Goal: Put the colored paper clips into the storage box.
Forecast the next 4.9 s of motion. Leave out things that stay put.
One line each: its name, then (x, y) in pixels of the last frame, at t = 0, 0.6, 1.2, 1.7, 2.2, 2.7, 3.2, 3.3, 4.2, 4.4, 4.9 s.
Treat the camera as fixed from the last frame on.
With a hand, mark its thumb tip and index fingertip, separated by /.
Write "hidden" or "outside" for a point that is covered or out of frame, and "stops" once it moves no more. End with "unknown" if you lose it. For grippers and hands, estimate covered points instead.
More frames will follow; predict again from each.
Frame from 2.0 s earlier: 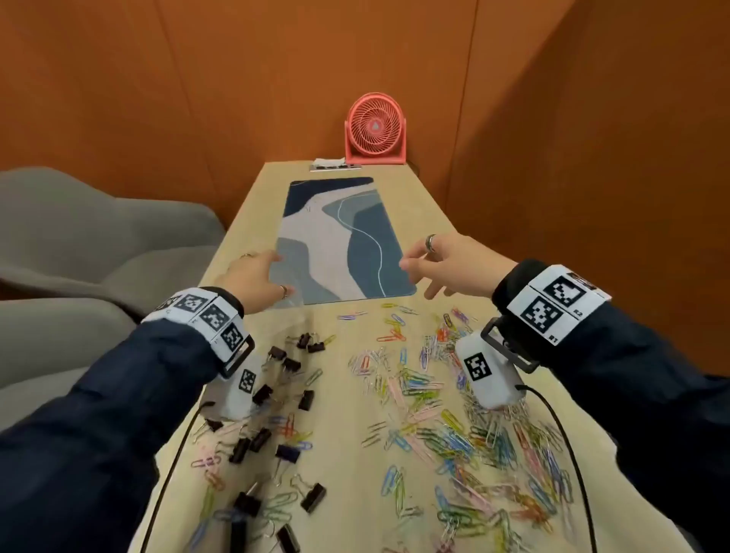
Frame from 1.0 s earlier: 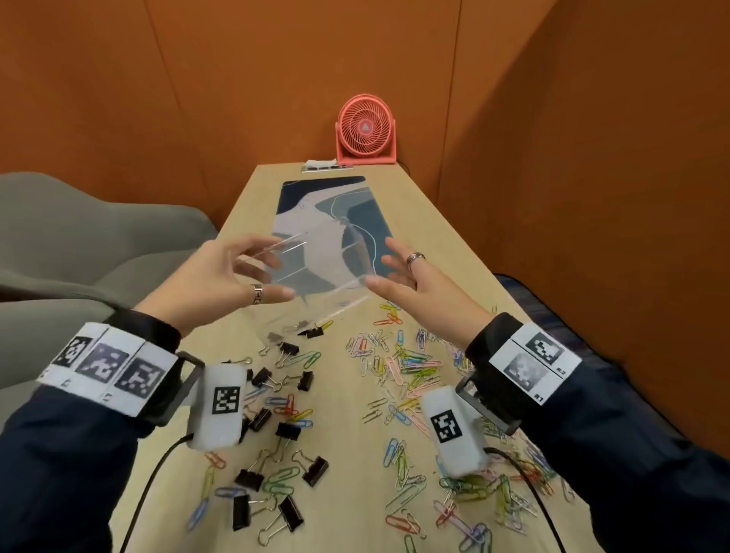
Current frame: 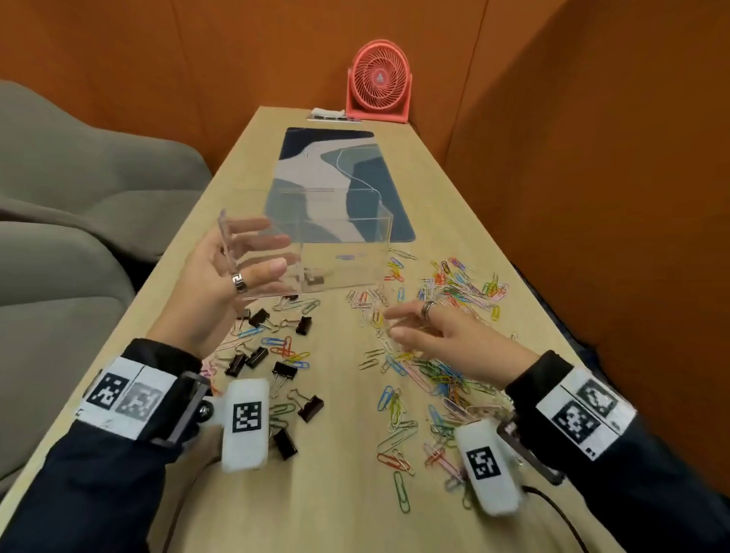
transparent storage box: (310, 242) (309, 253) (310, 259) (312, 262) (311, 263) (313, 264) (315, 264) (316, 265) (331, 282) (331, 283) (323, 271)
bunch of colored paper clips: hidden hidden hidden hidden hidden (424, 379) (412, 372) (412, 363) (376, 231) (374, 248) (354, 292)
large green paper clip: (401, 491) (401, 491) (404, 493) (416, 413) (416, 413) (416, 413) hidden hidden hidden hidden hidden
red paper clip: (394, 462) (386, 457) (392, 436) (396, 420) stops
left hand: (289, 267)/(275, 221) (294, 273)/(277, 231) (296, 283)/(279, 239) (295, 286)/(282, 241) (295, 288)/(282, 243) (296, 293)/(283, 244) (298, 294)/(287, 244) (298, 295)/(289, 245) (308, 308)/(305, 258) (311, 313)/(304, 260) (304, 300)/(296, 249)
right hand: (388, 330)/(377, 313) (391, 451)/(388, 411) (399, 483)/(392, 469) (382, 409)/(363, 377) (384, 384)/(364, 367) (416, 432)/(390, 372) (405, 390)/(399, 366) (407, 380)/(405, 361) (371, 245)/(367, 232) (363, 259)/(356, 244) (410, 279)/(409, 283)

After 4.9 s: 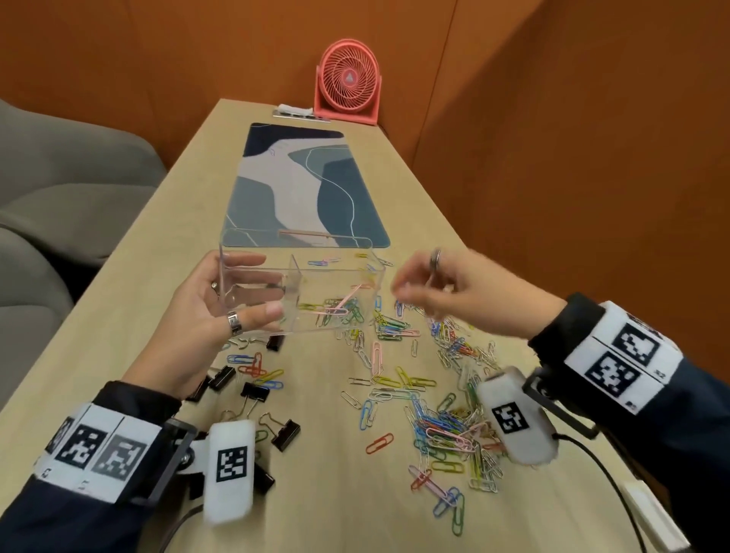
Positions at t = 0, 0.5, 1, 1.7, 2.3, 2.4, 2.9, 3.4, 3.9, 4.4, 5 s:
transparent storage box: (301, 285) (306, 288) (300, 285) (277, 272) (268, 267) (271, 267) (285, 273) (292, 277) (308, 293) stops
bunch of colored paper clips: (336, 308) (337, 314) (332, 310) (312, 293) (306, 286) (307, 286) (319, 294) (323, 301) (333, 319) (340, 320) hidden
bunch of colored paper clips: hidden hidden hidden hidden hidden hidden (396, 375) (391, 363) (356, 245) (349, 268) hidden
left hand: (282, 320)/(269, 259) (282, 326)/(274, 262) (278, 319)/(268, 258) (261, 306)/(245, 250) (260, 305)/(237, 246) (259, 302)/(239, 247) (267, 310)/(253, 251) (274, 316)/(261, 253) (286, 330)/(278, 266) (296, 326)/(282, 268) (292, 328)/(281, 270)
right hand: (395, 293)/(393, 296) (402, 440)/(409, 447) (362, 375)/(349, 360) (341, 346)/(329, 316) (344, 328)/(338, 319) (362, 346)/(354, 336) (398, 413)/(373, 365) (390, 370)/(388, 365) (364, 247)/(363, 242) (345, 272)/(344, 260) (308, 277)/(290, 261)

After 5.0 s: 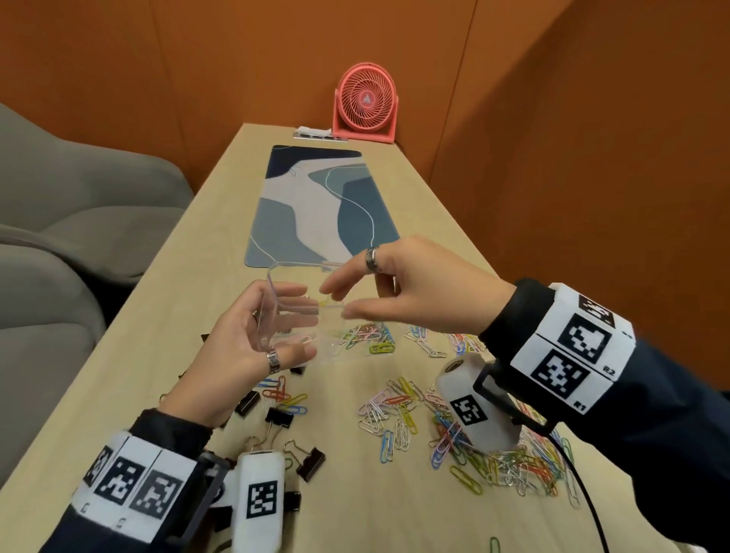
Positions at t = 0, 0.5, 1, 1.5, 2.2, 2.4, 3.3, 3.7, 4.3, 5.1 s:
transparent storage box: (335, 317) (333, 318) (334, 319) (332, 308) (339, 310) (340, 313) (351, 322) (349, 321) (353, 325) (367, 333)
bunch of colored paper clips: hidden hidden hidden hidden hidden hidden (477, 431) (466, 408) (474, 339) (409, 345)
large green paper clip: (494, 545) (494, 545) (494, 545) (494, 545) outside (483, 537) (459, 483) (448, 505) stops
left hand: (318, 355)/(307, 295) (321, 363)/(308, 306) (315, 359)/(303, 305) (308, 360)/(299, 291) (317, 365)/(308, 295) (317, 366)/(303, 297) (329, 379)/(316, 295) (321, 378)/(311, 308) (327, 377)/(321, 302) (344, 385)/(333, 308)
right hand: (335, 304)/(316, 288) (326, 341)/(306, 316) (318, 343)/(313, 328) (358, 280)/(363, 289) (454, 514)/(464, 538) (442, 492)/(458, 518) (465, 474)/(445, 410) (461, 424)/(457, 396) (464, 351)/(462, 333) (409, 287)/(401, 280)

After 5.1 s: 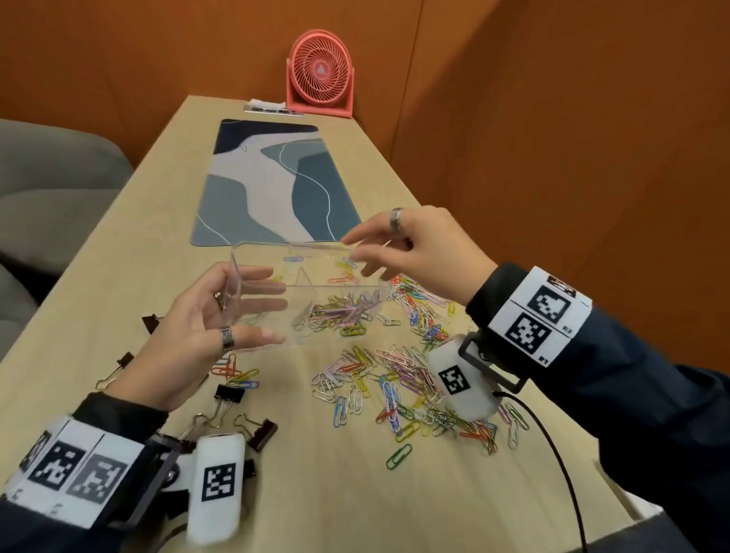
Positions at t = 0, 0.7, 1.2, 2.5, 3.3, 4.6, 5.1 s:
transparent storage box: (308, 298) (277, 279) (277, 280) (291, 287) (299, 293) (308, 296) (241, 257)
bunch of colored paper clips: hidden (373, 379) (392, 386) (402, 365) (391, 227) (341, 300) hidden
left hand: (281, 347)/(276, 276) (257, 335)/(243, 266) (258, 331)/(245, 259) (272, 341)/(257, 264) (267, 338)/(261, 279) (278, 341)/(274, 277) (223, 312)/(204, 252)
right hand: (352, 251)/(344, 245) (391, 455)/(347, 402) (380, 398)/(352, 367) (402, 377)/(387, 361) (385, 244)/(374, 225) (357, 269)/(324, 250) (315, 261)/(313, 260)

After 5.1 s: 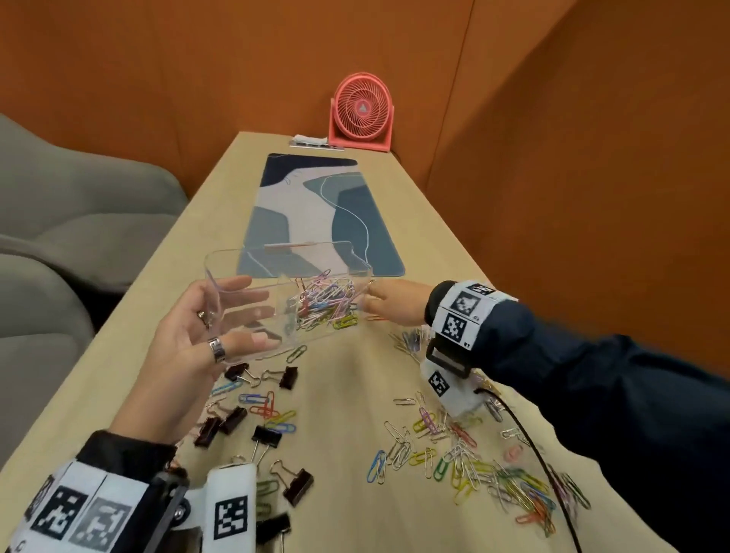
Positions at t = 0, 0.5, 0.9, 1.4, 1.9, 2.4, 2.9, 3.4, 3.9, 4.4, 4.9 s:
transparent storage box: (291, 301) (257, 287) (260, 291) (263, 292) (273, 298) (280, 302) (270, 295) (287, 302) (295, 308) (289, 306) (300, 311)
bunch of colored paper clips: hidden hidden hidden hidden hidden hidden hidden hidden (425, 342) (413, 349) (410, 358)
black binder clip: hidden (316, 322) (316, 322) (316, 322) (316, 322) (361, 332) (325, 335) (325, 335) (325, 335) hidden hidden
left hand: (273, 359)/(255, 293) (250, 339)/(226, 290) (255, 343)/(229, 287) (259, 343)/(231, 290) (269, 351)/(244, 292) (266, 350)/(250, 289) (265, 349)/(236, 293) (279, 357)/(252, 297) (291, 364)/(267, 287) (274, 349)/(264, 294) (295, 366)/(273, 292)
right hand: (356, 300)/(354, 298) (351, 330)/(339, 316) (343, 315)/(341, 305) (360, 334)/(348, 331) (384, 305)/(378, 298) (361, 346)/(354, 328) (332, 310)/(330, 297) (393, 335)/(384, 322) (427, 295)/(421, 285) (410, 344)/(410, 325) (413, 379)/(400, 350)

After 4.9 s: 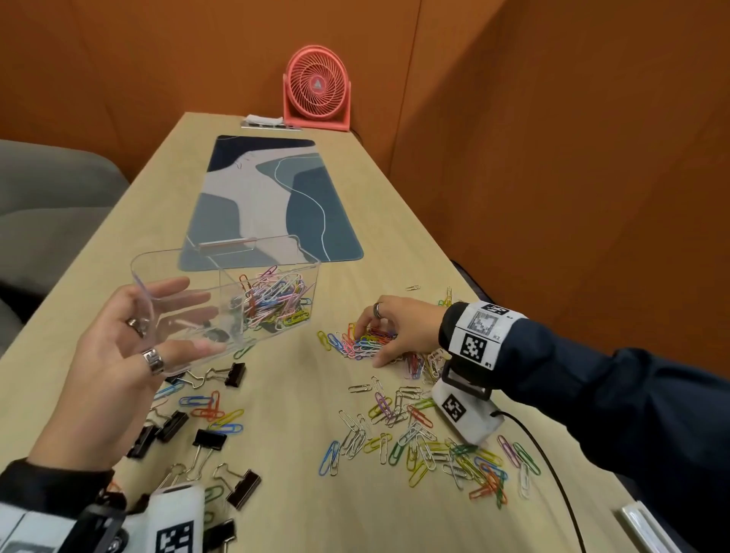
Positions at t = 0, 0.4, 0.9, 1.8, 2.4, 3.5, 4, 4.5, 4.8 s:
transparent storage box: (227, 304) (236, 307) (245, 308) (253, 312) (250, 308) (245, 310) stops
bunch of colored paper clips: (367, 343) (370, 332) (373, 258) (288, 303) hidden hidden hidden hidden hidden
left hand: (219, 366)/(197, 286) (215, 372)/(202, 287) (221, 366)/(202, 306) (225, 362)/(213, 311) (223, 355)/(214, 296) (218, 360)/(212, 298) (215, 355)/(204, 306) stops
right hand: (369, 364)/(356, 335) (369, 347)/(364, 328) (359, 273)/(353, 261) (286, 283)/(270, 264) (395, 290)/(407, 287) (387, 289)/(398, 289) (319, 362)/(307, 346) (336, 335)/(326, 310) (359, 393)/(337, 363)

